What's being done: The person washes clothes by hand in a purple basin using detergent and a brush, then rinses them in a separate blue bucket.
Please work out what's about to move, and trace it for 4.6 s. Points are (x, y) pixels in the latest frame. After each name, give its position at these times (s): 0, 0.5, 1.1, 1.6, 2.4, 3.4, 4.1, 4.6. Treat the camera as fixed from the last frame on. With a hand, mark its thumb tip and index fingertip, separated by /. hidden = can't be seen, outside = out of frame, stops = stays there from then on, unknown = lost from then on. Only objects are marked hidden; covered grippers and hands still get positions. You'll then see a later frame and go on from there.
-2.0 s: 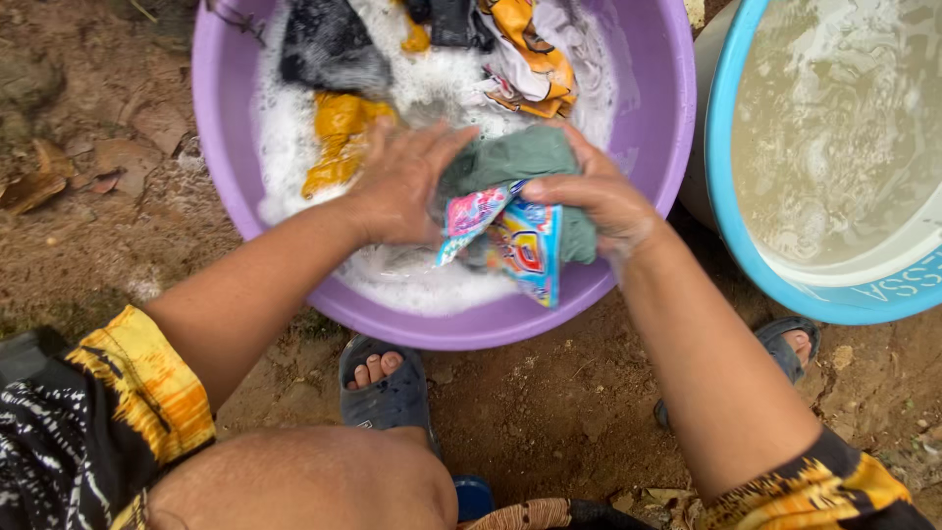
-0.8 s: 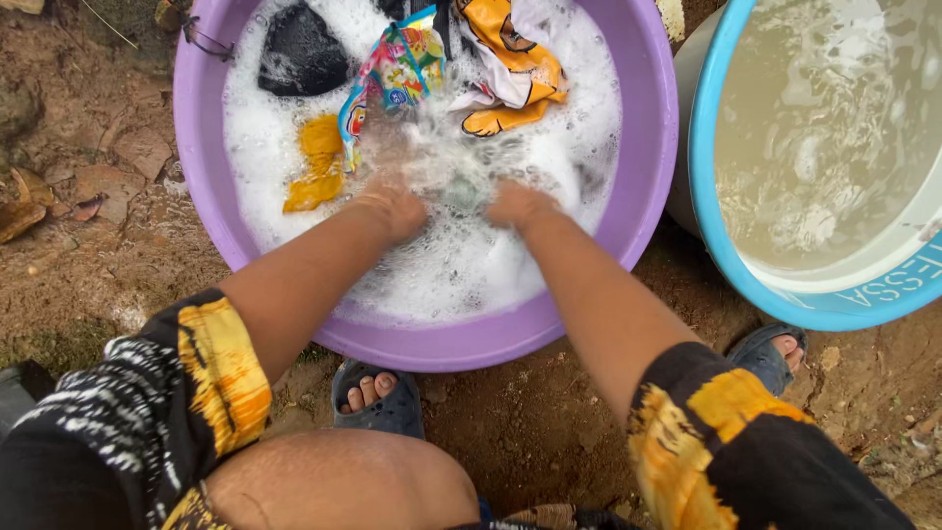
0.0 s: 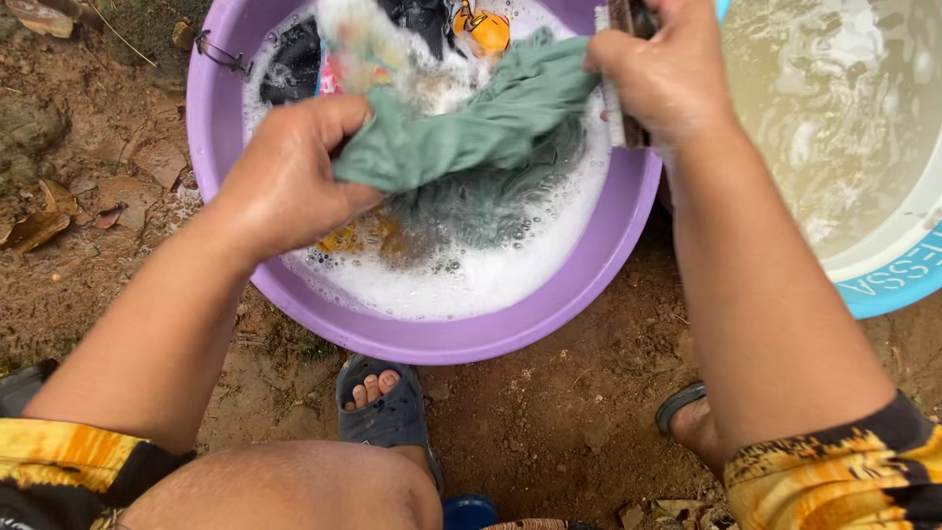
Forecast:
green garment: (471, 140) (437, 161) (429, 170) (429, 169) (497, 149) (437, 172) (431, 184) (466, 211)
scrub brush: (621, 81) hidden hidden (504, 118) (416, 169) (527, 156) (586, 112) (467, 176)
left hand: (387, 193)/(377, 166) (363, 280)/(348, 253) (365, 267)/(345, 248) (351, 200)/(343, 195) (402, 250)/(387, 207) (368, 236)/(334, 212) (345, 146)/(326, 100) (383, 287)/(373, 275)
right hand: (590, 51)/(600, 15) (454, 156)/(409, 114) (438, 123)/(448, 85) (471, 119)/(490, 101) (414, 181)/(415, 140) (510, 118)/(507, 98) (566, 134)/(569, 92) (486, 149)/(487, 121)

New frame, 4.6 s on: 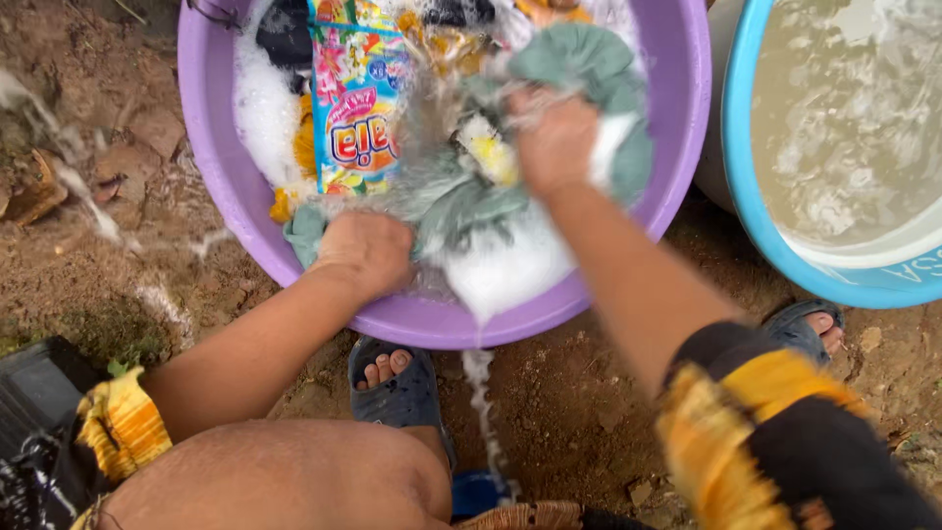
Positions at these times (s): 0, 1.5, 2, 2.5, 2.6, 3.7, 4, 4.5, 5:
green garment: (493, 184) (627, 236) (566, 221) (475, 199) (624, 272) stops
pink floral garment: hidden hidden hidden hidden hidden (468, 40) (484, 30) (438, 100) (538, 18)
scrub brush: (493, 144) (674, 263) (649, 88) outside outside (675, 57) (714, 82) (736, 70) (773, 51)
right hand: (515, 115)/(517, 83) (636, 243)/(627, 177) unknown

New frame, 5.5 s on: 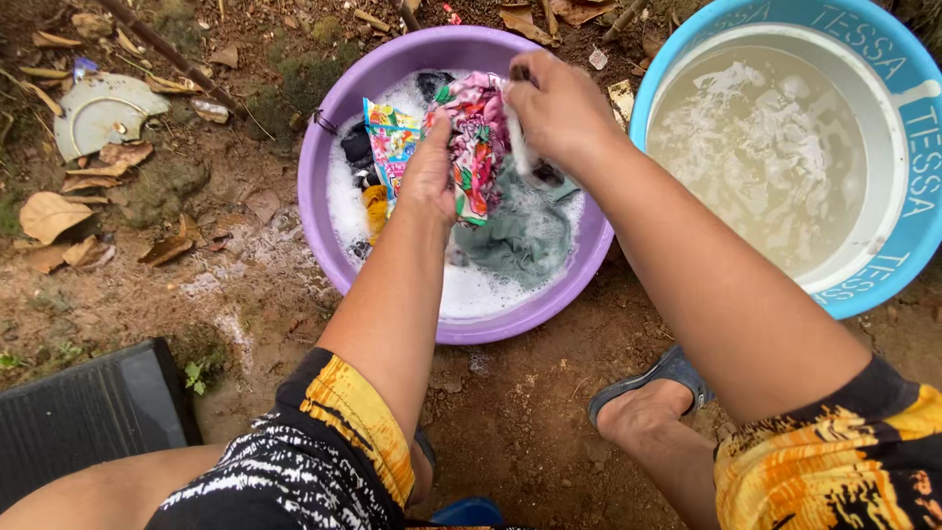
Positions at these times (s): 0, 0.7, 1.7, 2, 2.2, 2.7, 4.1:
pink floral garment: (474, 140) hidden (509, 176) (509, 143) (497, 177) (488, 184) (510, 127)
scrub brush: (520, 130) hidden hidden (550, 119) (518, 187) (553, 206) (632, 124)
left hand: (449, 104)/(468, 104) (474, 140)/(497, 145) (503, 128)/(523, 151) (494, 152)/(470, 141) (464, 216)/(454, 206) (469, 159)/(477, 170) (568, 157)/(567, 152)
right hand: (517, 84)/(514, 75) (474, 147)/(475, 120) (533, 98)/(539, 86) (539, 138)/(542, 99) (507, 221)/(493, 192) (538, 189)/(530, 169) (621, 89)/(628, 93)

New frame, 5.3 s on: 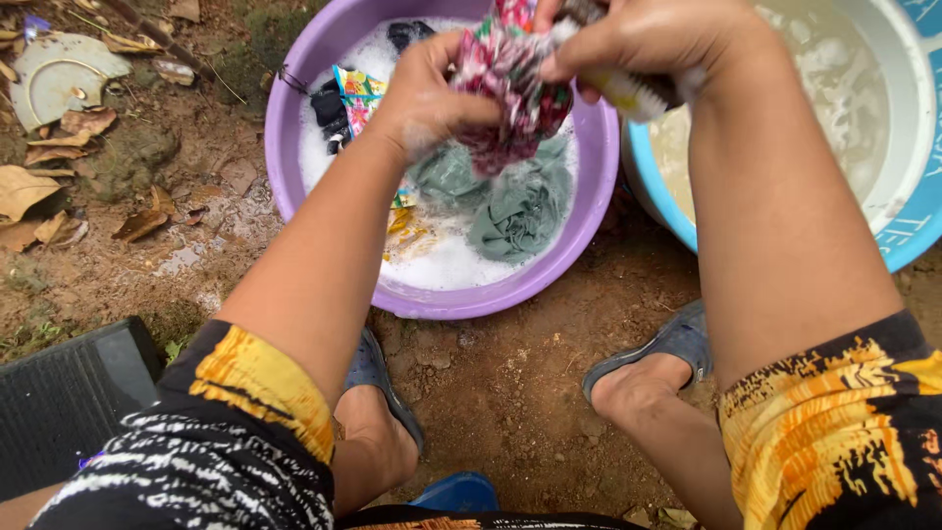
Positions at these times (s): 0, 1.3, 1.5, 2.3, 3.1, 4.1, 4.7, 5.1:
pink floral garment: (512, 88) (461, 134) (463, 170) (489, 174) (488, 191) (527, 153) (532, 151) (524, 139)
scrub brush: (626, 81) (699, 78) (672, 98) (529, 130) (503, 189) (477, 169) (478, 159) (479, 152)
left hand: (497, 118)/(499, 61) (403, 177)/(395, 158) (415, 164)/(412, 160) (458, 189)/(444, 206) (464, 206)/(455, 195) (476, 137)/(498, 147) (481, 126)/(499, 137) (488, 125)/(511, 130)
right hand: (559, 78)/(552, 54) (611, 26)/outside (600, 59)/(622, 34) (517, 153)/(525, 130) (500, 218)/(501, 169) (471, 158)/(484, 141) stops

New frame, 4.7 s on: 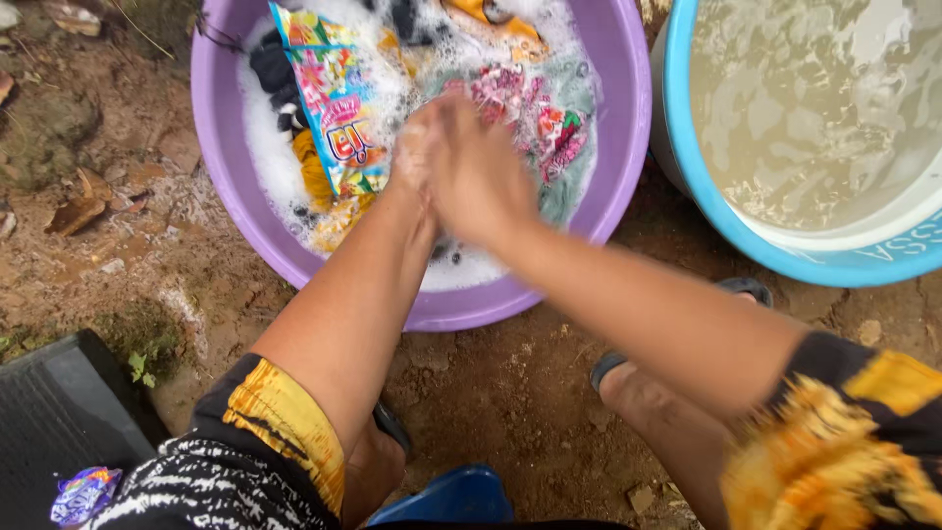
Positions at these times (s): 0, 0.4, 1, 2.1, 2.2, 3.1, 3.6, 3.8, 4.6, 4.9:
pink floral garment: (518, 115) (507, 98) (511, 108) (471, 128) (471, 135) (498, 105) (465, 105) (494, 89) (462, 103) (495, 147)
scrub brush: (448, 129) (449, 121) (442, 107) hidden hidden hidden (476, 91) (475, 90) (470, 87) (576, 84)
left hand: (450, 81)/(475, 96) (460, 80)/(490, 86) (434, 56)/(457, 76) (451, 183)/(406, 165) (425, 175)/(411, 180) (446, 115)/(481, 128) (452, 92)/(482, 103) (463, 83)/(483, 101) (459, 92)/(487, 94) (498, 70)/(530, 88)
right hand: (452, 127)/(467, 98) (448, 133)/(459, 95) (446, 113)/(460, 70) (481, 191)/(466, 124) (489, 191)/(468, 138) (453, 122)/(461, 107) (463, 93)/(473, 72) (452, 95)/(467, 72) (458, 113)/(472, 85) (551, 13)/(540, 35)

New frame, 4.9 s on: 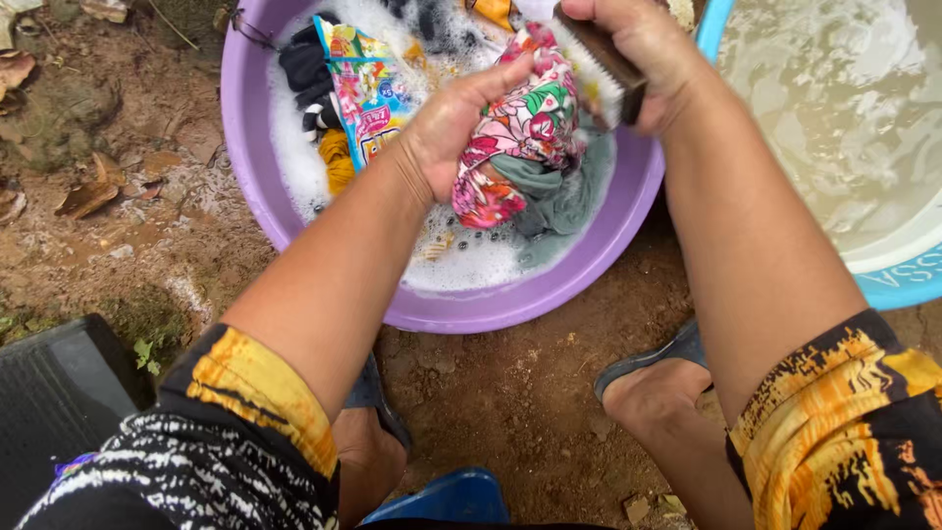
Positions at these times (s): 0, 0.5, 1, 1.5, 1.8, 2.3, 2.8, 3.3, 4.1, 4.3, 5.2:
pink floral garment: (515, 132) (456, 162) (481, 145) (502, 116) (477, 132) (525, 85) (463, 55) outside (427, 104) (453, 144) (432, 101)
scrub brush: (599, 71) (499, 140) (523, 112) (585, 66) (572, 105) (552, 166) (489, 11) (540, 6) outside (579, 41) outside
left hand: (523, 51)/(554, 71) (460, 201)/(455, 148) (472, 169)/(450, 80) (466, 146)/(445, 116) (449, 213)/(459, 180) (533, 42)/outside (442, 26)/(464, 34) outside (356, 140)/(349, 85) (379, 159)/(359, 102) (432, 52)/(452, 88)
right hand: outside/(565, 18) (502, 184)/(479, 136) (509, 138)/(492, 75) (574, 118)/(572, 45) (505, 176)/(488, 147) (530, 69)/(491, 81) outside (339, 97)/(386, 48) (571, 42)/outside (537, 77)/outside outside

